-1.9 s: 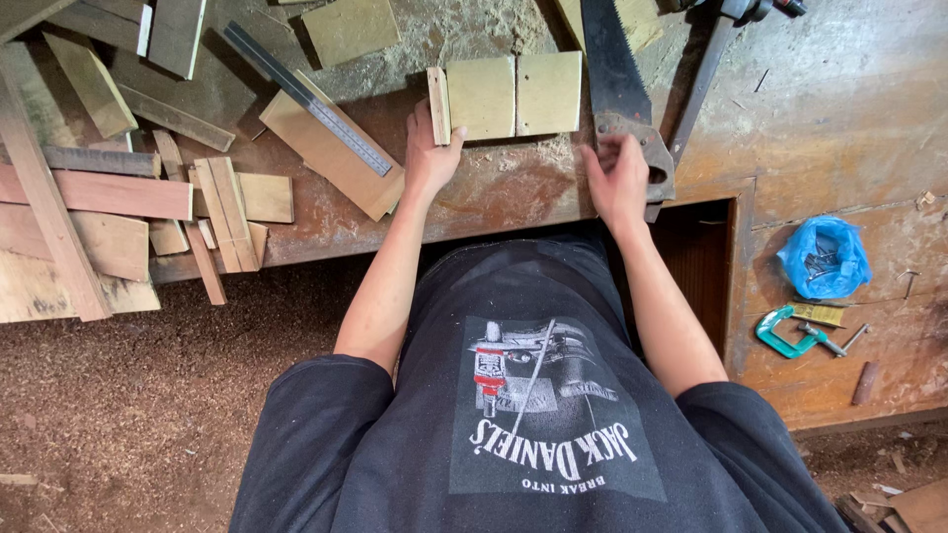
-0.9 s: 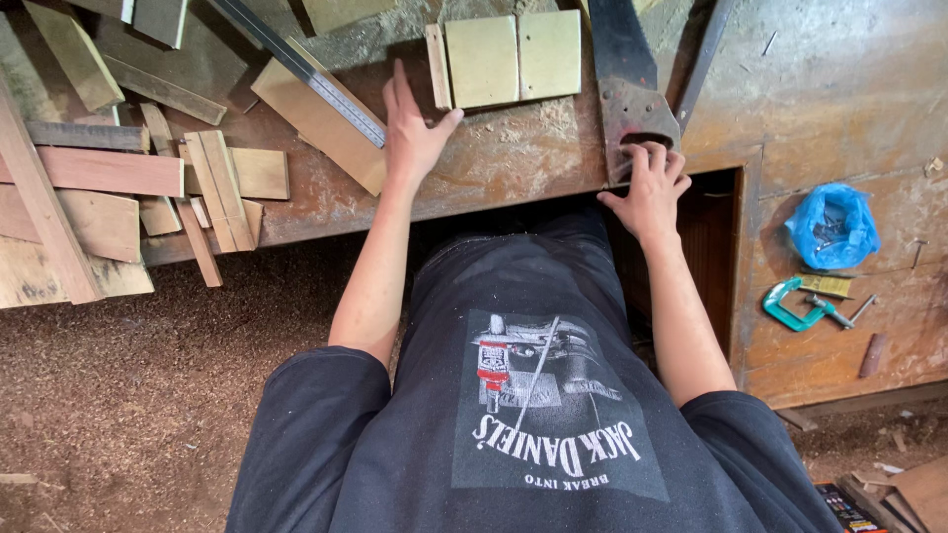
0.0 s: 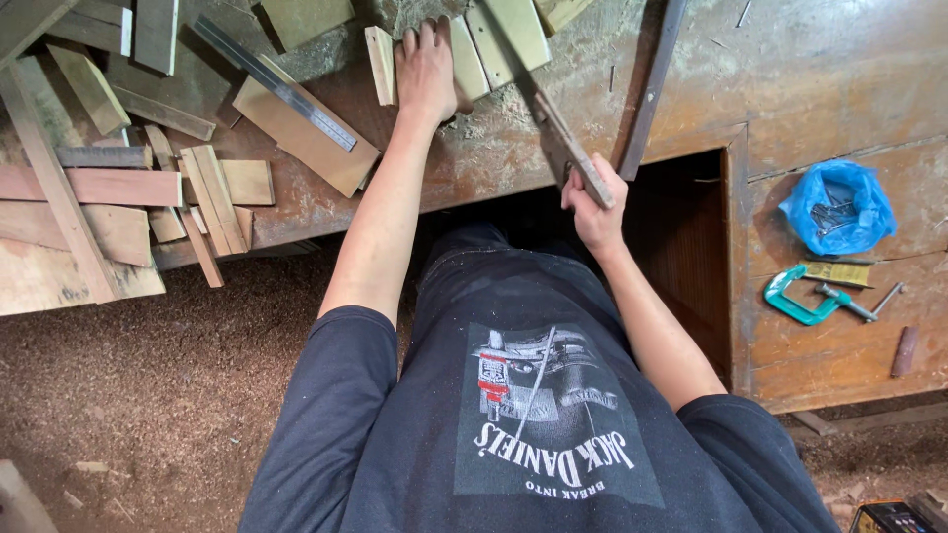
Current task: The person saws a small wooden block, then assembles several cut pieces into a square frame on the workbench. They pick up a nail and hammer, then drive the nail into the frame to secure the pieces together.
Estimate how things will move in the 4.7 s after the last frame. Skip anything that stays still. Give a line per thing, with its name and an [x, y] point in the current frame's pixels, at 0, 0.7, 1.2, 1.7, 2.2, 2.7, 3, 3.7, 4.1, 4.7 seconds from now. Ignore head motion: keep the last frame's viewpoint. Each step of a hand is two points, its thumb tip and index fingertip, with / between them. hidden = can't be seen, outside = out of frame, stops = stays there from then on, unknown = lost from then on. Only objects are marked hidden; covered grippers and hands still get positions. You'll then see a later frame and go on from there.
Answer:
hand saw with wooden handle: [536, 101] [501, 126] [503, 122] [515, 138] [517, 145] [522, 144] [521, 137] [529, 157] [523, 156] [531, 159]
wooden block assembly with upright end piece: [462, 50] [466, 70] [479, 69] [469, 62] [466, 66] [466, 55] [470, 58] stops
left hand: [454, 107]/[436, 29] [440, 97]/[439, 32] [449, 100]/[455, 38] [485, 121]/[446, 30] [482, 119]/[441, 27] [477, 120]/[441, 26] [486, 115]/[442, 22] [481, 123]/[441, 27] [481, 119]/[441, 26] [472, 120]/[440, 35]
right hand: [575, 189]/[581, 190] [532, 202]/[535, 221] [525, 194]/[529, 204] [538, 216]/[543, 229] [546, 225]/[547, 234] [559, 238]/[558, 255] [554, 221]/[556, 238] [567, 248]/[569, 264] [559, 237]/[559, 239] [571, 248]/[569, 260]

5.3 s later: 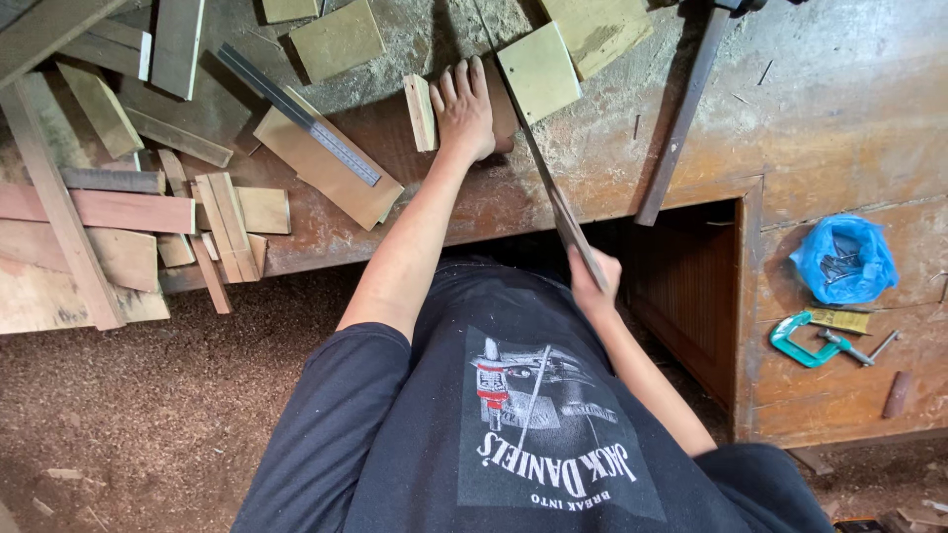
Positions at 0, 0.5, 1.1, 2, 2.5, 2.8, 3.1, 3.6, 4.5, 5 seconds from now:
hand saw with wooden handle: [544, 166] [550, 182] [540, 159] [554, 194] [552, 197] [548, 185] [543, 175] [561, 196] [558, 199] [566, 216]
left hand: [488, 139]/[472, 57] [500, 142]/[470, 54] [496, 142]/[474, 54] [488, 143]/[473, 61] [491, 149]/[469, 66] [482, 135]/[469, 53] [492, 143]/[470, 60] [495, 133]/[469, 51] [497, 123]/[467, 70] [504, 163]/[482, 77]
right hand: [573, 246]/[576, 260] [585, 263]/[585, 275] [569, 236]/[573, 249] [588, 276]/[587, 285] [584, 276]/[585, 284] [578, 266]/[580, 276] [574, 254]/[577, 268] [596, 282]/[594, 293] [595, 286]/[592, 294] [603, 307]/[602, 311]

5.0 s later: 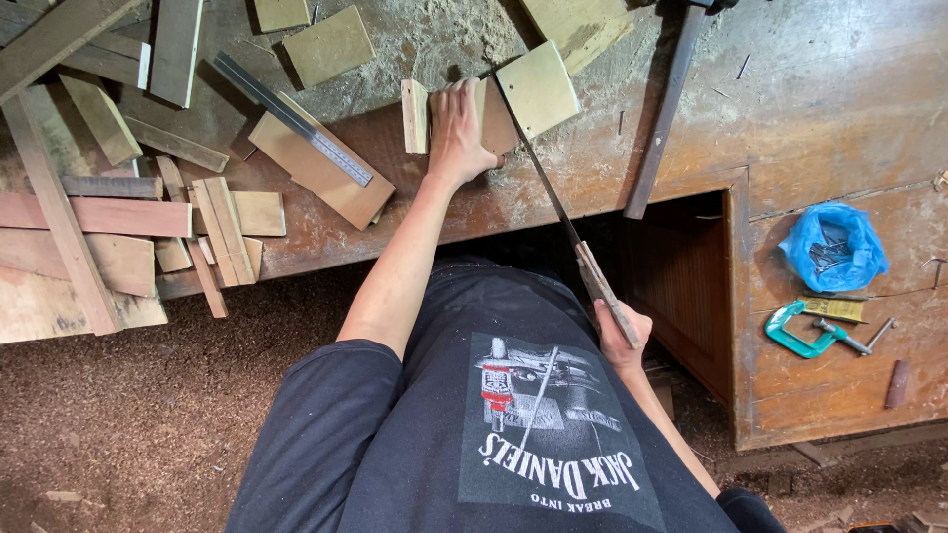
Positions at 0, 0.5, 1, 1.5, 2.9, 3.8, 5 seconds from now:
hand saw with wooden handle: [560, 210] [561, 215] [558, 202] [552, 179] [544, 150] [529, 123] [556, 196]
wooden block assembly with upright end piece: [490, 105] [493, 110] [489, 93] [493, 87] [485, 80] [489, 85] [489, 91]
left hand: [497, 161]/[471, 77] [482, 166]/[476, 75] [493, 154]/[464, 53] stops
right hand: [600, 299]/[599, 304] [600, 304]/[600, 311] [593, 291]/[591, 301] [581, 271]/[581, 288] [579, 236]/[579, 253] [553, 200]/[556, 218] [590, 281]/[588, 285]

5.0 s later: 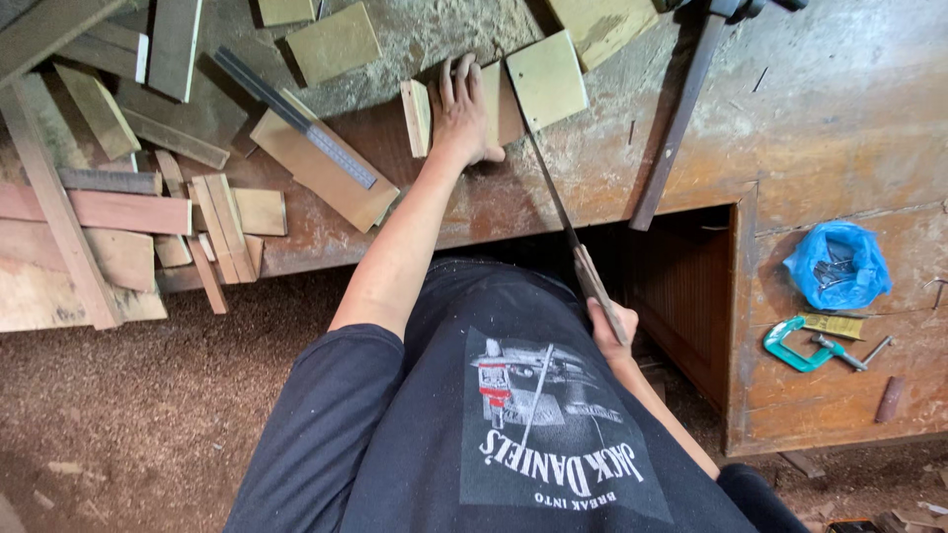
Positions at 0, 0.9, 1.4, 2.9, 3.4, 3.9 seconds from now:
hand saw with wooden handle: [560, 207] [537, 163] [541, 163] [532, 142] [541, 170] [543, 173]
right hand: [591, 295]/[590, 298] [569, 248]/[571, 266] [566, 248]/[568, 263] [550, 216]/[553, 230] [559, 240]/[561, 254] [575, 255]/[578, 271]

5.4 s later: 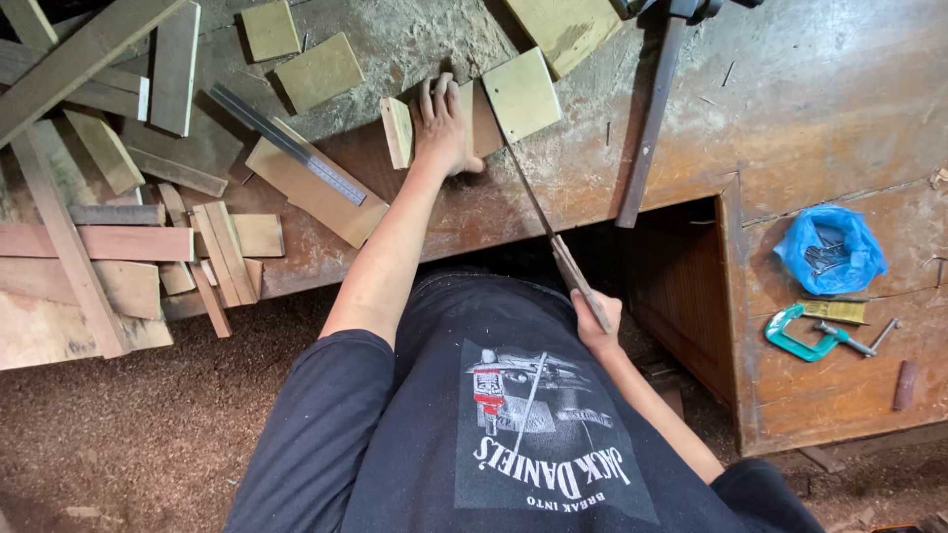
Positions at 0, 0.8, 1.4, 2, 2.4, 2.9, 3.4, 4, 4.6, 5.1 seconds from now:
hand saw with wooden handle: [536, 204] [513, 137] [519, 154] [525, 175] [516, 140] [525, 172] [530, 180] [518, 154] stops
right hand: [574, 289]/[574, 294] [538, 220]/[542, 232] [542, 229]/[548, 243] [554, 248]/[558, 262] [546, 217]/[550, 231] [556, 240]/[559, 251] [564, 259]/[568, 273] [549, 226]/[553, 238] stops

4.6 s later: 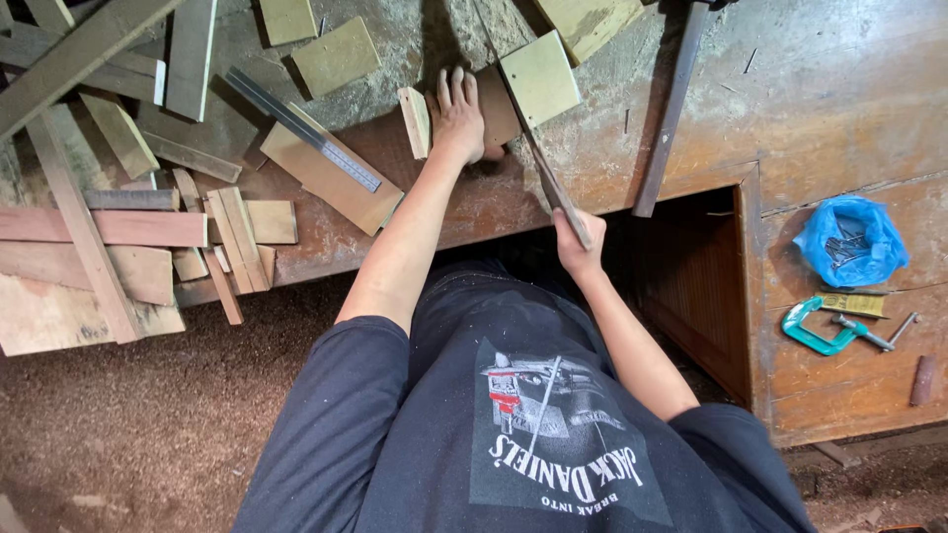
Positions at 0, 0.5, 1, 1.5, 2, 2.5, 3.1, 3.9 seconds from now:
hand saw with wooden handle: [530, 136] [535, 140] [544, 159] [550, 175] [561, 199] [565, 208] [564, 196] [539, 136]
left hand: [485, 150]/[466, 61] [487, 145]/[467, 60] [504, 156]/[471, 61] [501, 159]/[466, 65] [501, 157]/[466, 64] [501, 159]/[466, 67] [504, 158]/[468, 63] [495, 153]/[466, 66]
right hand: [560, 214]/[567, 226] [562, 213]/[567, 227] [570, 234]/[575, 249] [582, 252]/[584, 266] [593, 285]/[593, 288] [597, 290]/[598, 296] [595, 276]/[595, 286] [569, 211]/[575, 227]

